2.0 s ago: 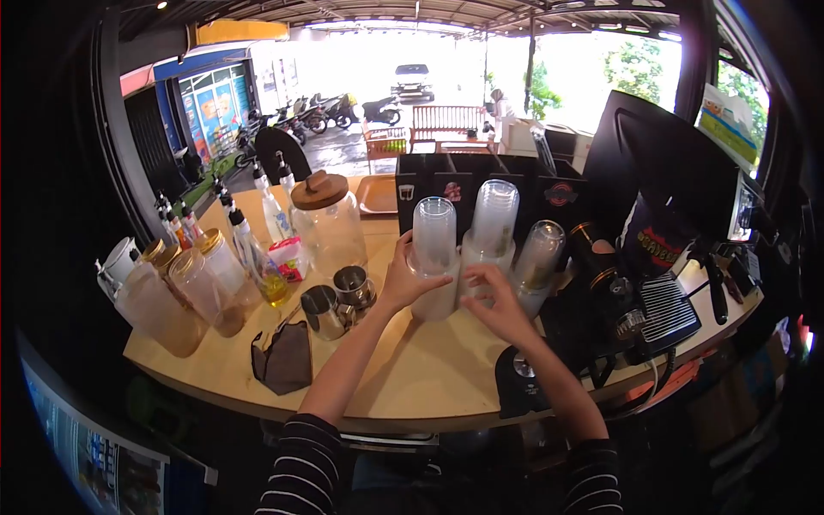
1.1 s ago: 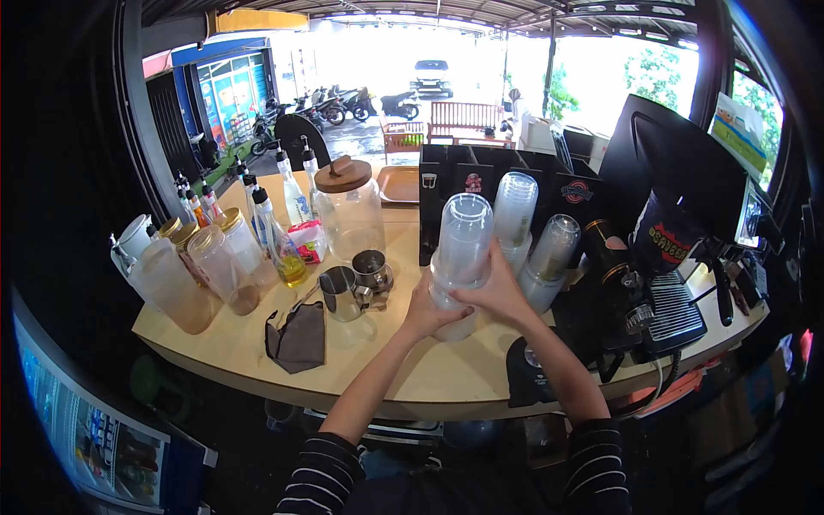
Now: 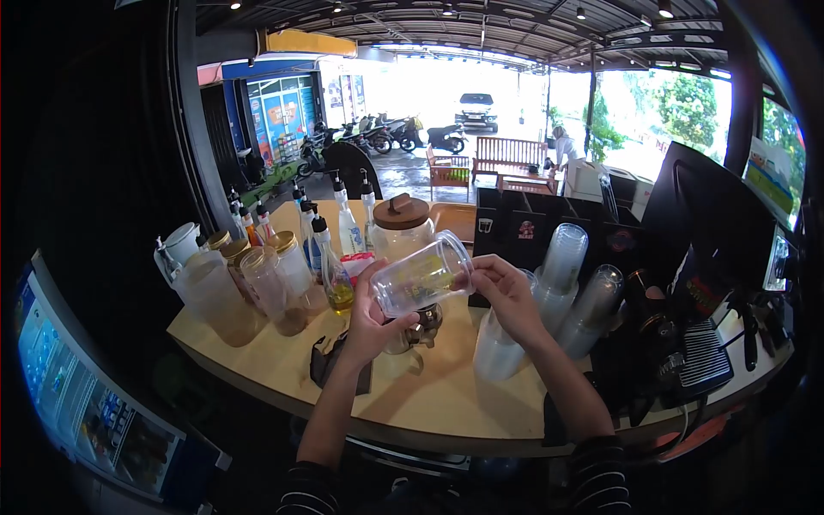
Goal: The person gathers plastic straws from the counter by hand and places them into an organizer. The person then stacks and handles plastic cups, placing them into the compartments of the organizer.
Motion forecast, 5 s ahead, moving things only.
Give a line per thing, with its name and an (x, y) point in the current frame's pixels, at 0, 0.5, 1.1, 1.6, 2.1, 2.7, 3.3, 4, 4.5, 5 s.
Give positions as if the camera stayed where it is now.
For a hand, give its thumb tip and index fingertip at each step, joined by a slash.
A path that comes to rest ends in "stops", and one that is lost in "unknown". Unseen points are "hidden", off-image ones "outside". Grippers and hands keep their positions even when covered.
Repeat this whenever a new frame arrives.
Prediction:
clear plastic cup with yellow print: (422, 277) (421, 269) (425, 267) (434, 248) (519, 202) (596, 198) hidden hidden hidden hidden
left hand: (416, 317)/(386, 261) (405, 299)/(398, 248) (413, 288)/(410, 245) (421, 246)/(421, 229) (523, 229)/(512, 163) (541, 229)/(535, 209) (541, 240)/(538, 209) (502, 262)/(504, 242) (515, 360)/(499, 312) (514, 359)/(498, 311)
right hand: (474, 273)/(463, 267) (461, 266)/(458, 262) (464, 274)/(463, 269) (453, 286)/(457, 277) (505, 213)/(518, 160) (585, 190)/(593, 161) (583, 227)/(581, 211) (552, 231)/(558, 223) (501, 351)/(524, 294) (506, 333)/(534, 278)

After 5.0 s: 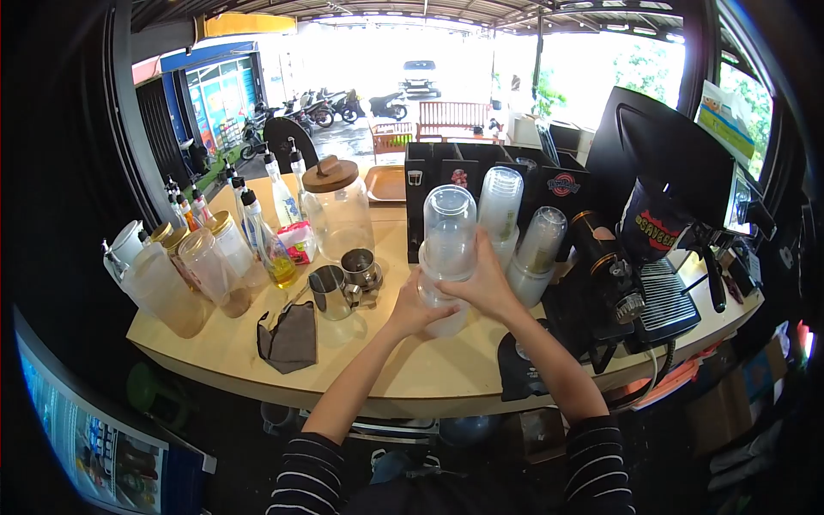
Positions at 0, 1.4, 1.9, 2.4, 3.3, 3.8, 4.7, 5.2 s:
clear plastic cup with yellow print: (449, 233) (366, 190) (455, 114) (485, 143) (479, 166) stops
left hand: (457, 311)/(435, 263) (358, 195)/(355, 176) (454, 151)/(429, 97) (436, 177)/(428, 154) (433, 171)/(425, 148) (450, 320)/(431, 255) (453, 315)/(435, 267) (452, 313)/(436, 267)
right hand: (441, 282)/(466, 223) (401, 212)/(401, 195) (461, 133)/(469, 86) (478, 155)/(485, 131) (477, 148)/(486, 132) (451, 302)/(474, 240) (434, 305)/(463, 253) (432, 291)/(471, 242)

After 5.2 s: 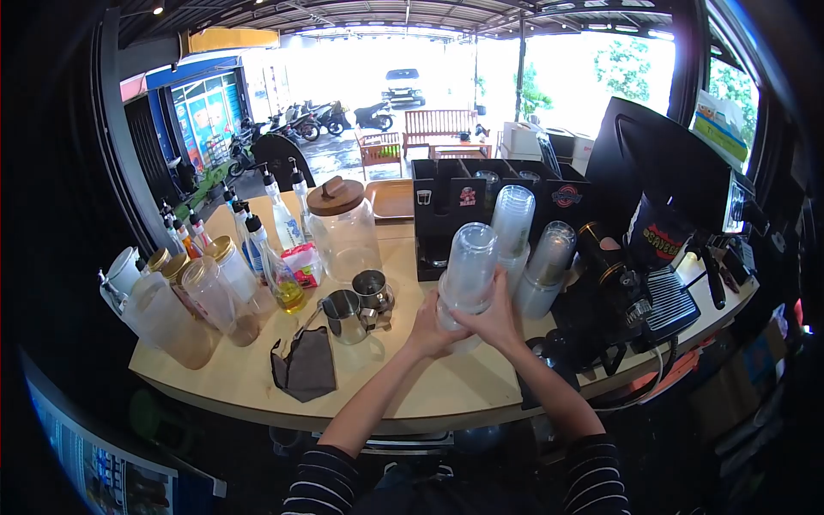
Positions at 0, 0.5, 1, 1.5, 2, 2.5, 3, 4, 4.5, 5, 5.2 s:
clear plastic cup with yellow print: (470, 267) (382, 245) (354, 244) (363, 248) (378, 218) (432, 138) (434, 165) (441, 188) stops
clear plastic cup with yellow print: hidden hidden hidden hidden hidden hidden hidden (466, 277) (465, 286) (466, 282) (468, 258)
left hand: (472, 331)/(452, 287) (379, 268)/(344, 219) (346, 281)/(324, 236) (350, 271)/(340, 237) (375, 229)/(364, 205) (426, 190)/(405, 147) (423, 207)/(426, 176) (433, 250)/(433, 227) (472, 338)/(445, 288) (472, 339)/(448, 295) (469, 338)/(440, 292)
right hand: (453, 312)/(488, 262) (422, 271)/(410, 211) (392, 239)/(379, 241) (402, 251)/(389, 244) (416, 258)/(415, 234) (433, 156)/(442, 111) (432, 180)/(437, 160) (456, 217)/(469, 201) (459, 335)/(487, 273) (458, 323)/(481, 268) (462, 304)/(489, 246)

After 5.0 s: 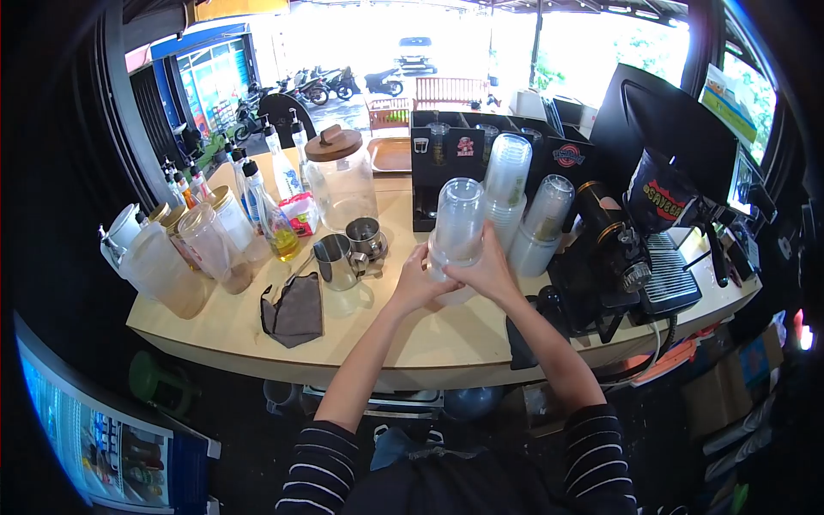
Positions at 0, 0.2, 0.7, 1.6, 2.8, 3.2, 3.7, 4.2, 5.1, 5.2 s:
stack of clear plastic cups: (452, 281) (452, 271) (455, 261) stops
clear plastic cup with yellow print: (457, 227) (459, 199) (421, 207) (436, 202) (413, 145) (436, 84) (433, 117) (433, 129) stops
left hand: (462, 287)/(440, 243) (458, 286)/(432, 238) (422, 236)/(380, 187) (423, 229)/(402, 179) (421, 164)/(395, 118) (413, 135)/(398, 111) (421, 160)/(414, 128) (421, 160)/(413, 127) (438, 235)/(427, 199) (448, 272)/(428, 223)
right hand: (447, 268)/(474, 214) (450, 246)/(481, 188) (458, 242)/(479, 181) (490, 210)/(476, 199) (438, 153)/(450, 101) (433, 85)/(441, 47) (428, 123)/(438, 108) (441, 141)/(433, 119) (453, 174)/(467, 152) (470, 212)/(489, 189)

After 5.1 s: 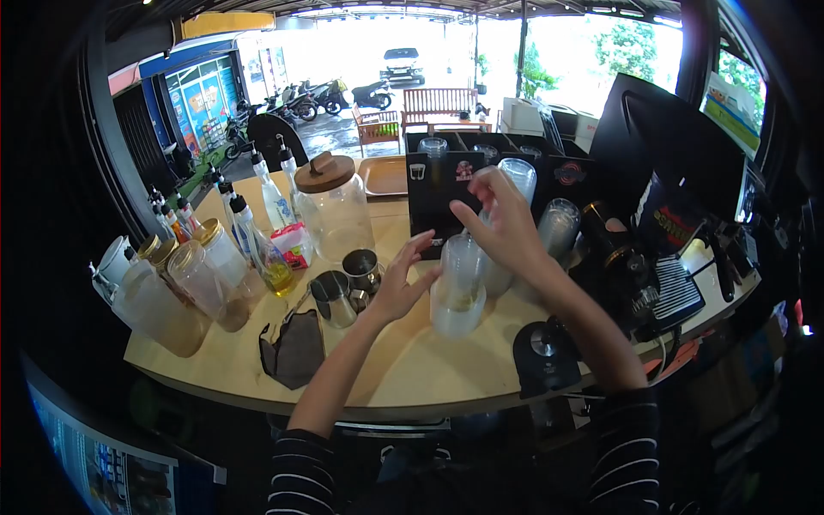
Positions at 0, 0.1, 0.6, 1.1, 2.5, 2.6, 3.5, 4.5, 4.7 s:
clear plastic cup with yellow print: (461, 267) (461, 267) (460, 272) (464, 245) (439, 251) (445, 254) (433, 241) (488, 117) (486, 130)
left hand: (442, 274)/(428, 233) (453, 311)/(430, 257) (466, 324)/(443, 277) (468, 325)/(443, 272) (427, 272)/(393, 229) (429, 275)/(402, 229) (426, 244)/(408, 221) (444, 181)/(422, 146) (450, 189)/(424, 144)
right hand: (458, 213)/(472, 187) (476, 251)/(496, 225) (450, 322)/(477, 257) (453, 295)/(484, 234) (498, 250)/(488, 252) (504, 246)/(492, 251) (494, 243)/(481, 247) (484, 113)/(490, 82) (482, 132)/(481, 104)

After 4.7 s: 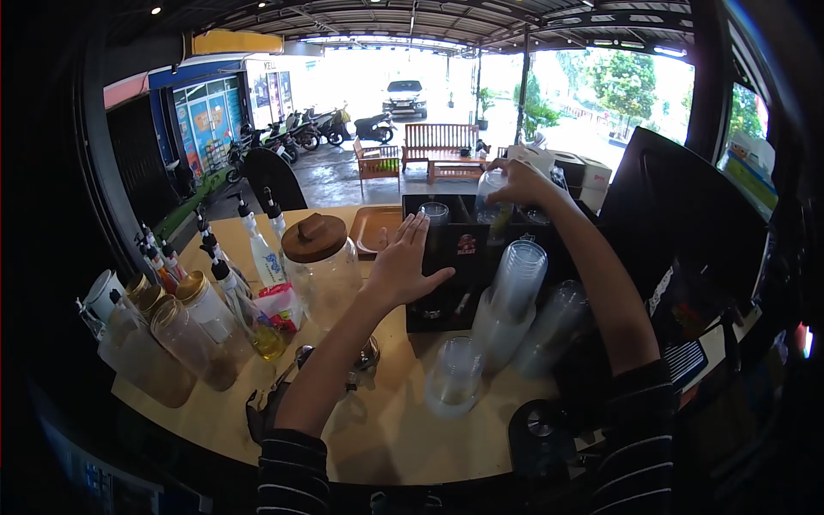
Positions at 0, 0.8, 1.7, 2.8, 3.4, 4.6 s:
clear plastic cup with yellow print: (493, 197) (484, 211) (489, 220) stops
clear plastic cup with yellow print: (458, 364) (458, 364) (457, 369) (458, 350) (429, 364) (333, 318)
left hand: (451, 272)/(424, 216) (450, 277)/(426, 218) (456, 419)/(432, 354) (465, 418)/(447, 369) (430, 430)/(370, 356) (310, 337)/(302, 292)
right hand: (488, 201)/(489, 166) (482, 230)/(485, 205) (454, 403)/(493, 344) (443, 401)/(478, 342) (461, 391)/(485, 335) (373, 335)/(360, 324)

